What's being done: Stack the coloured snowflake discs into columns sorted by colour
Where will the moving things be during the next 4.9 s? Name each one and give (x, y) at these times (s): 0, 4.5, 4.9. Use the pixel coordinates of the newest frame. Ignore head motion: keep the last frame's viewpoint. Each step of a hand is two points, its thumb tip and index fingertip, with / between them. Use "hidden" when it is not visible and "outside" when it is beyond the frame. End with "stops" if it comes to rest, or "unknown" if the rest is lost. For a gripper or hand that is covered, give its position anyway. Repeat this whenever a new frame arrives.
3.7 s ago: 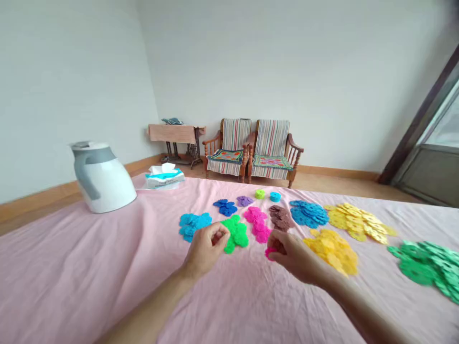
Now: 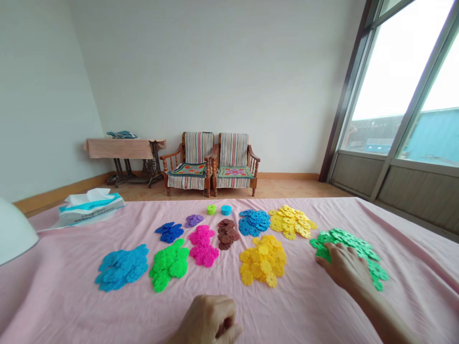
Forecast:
right hand: (321, 257)/(324, 249) (319, 254)/(318, 256) (323, 273)/(312, 255)

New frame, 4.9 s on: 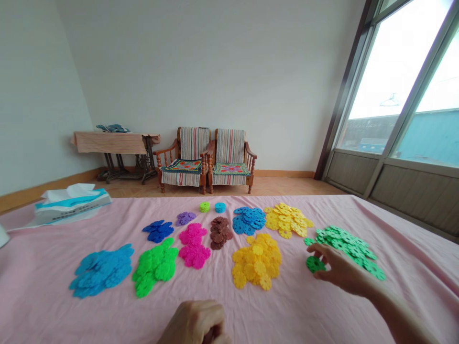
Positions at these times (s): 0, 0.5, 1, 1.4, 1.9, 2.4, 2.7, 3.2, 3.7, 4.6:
green snowflake disc: (310, 242) (311, 243) (312, 246) (315, 251) (317, 259) (316, 264) (314, 262) (315, 263) (299, 260) (211, 301)
left hand: (219, 337)/outside (219, 341)/outside (218, 340)/outside (218, 341)/outside (217, 340)/outside (218, 339)/outside (218, 338)/outside (218, 338)/outside (221, 335)/(216, 343) (225, 304)/(215, 314)
right hand: (318, 273)/(308, 254) (314, 244)/(308, 237) (311, 248)/(311, 246) (312, 247)/(314, 246) (317, 259)/(320, 265) (319, 259)/(317, 258) (319, 276)/(311, 262) (323, 272)/(316, 262) (302, 268)/(296, 257) (223, 301)/(222, 310)

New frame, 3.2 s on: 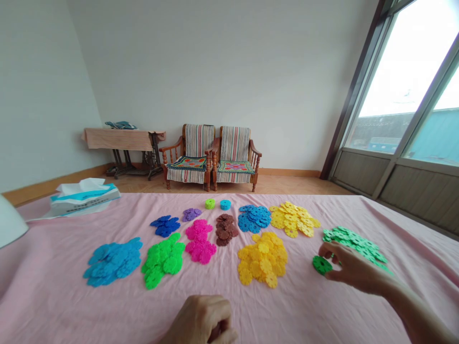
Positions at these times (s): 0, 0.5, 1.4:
green snowflake disc: (321, 263) (305, 259) (218, 295)
left hand: (224, 332)/(221, 340) (227, 329)/(223, 337) (232, 300)/(222, 308)
right hand: (330, 272)/(322, 262) (308, 267)/(302, 256) (230, 296)/(228, 305)

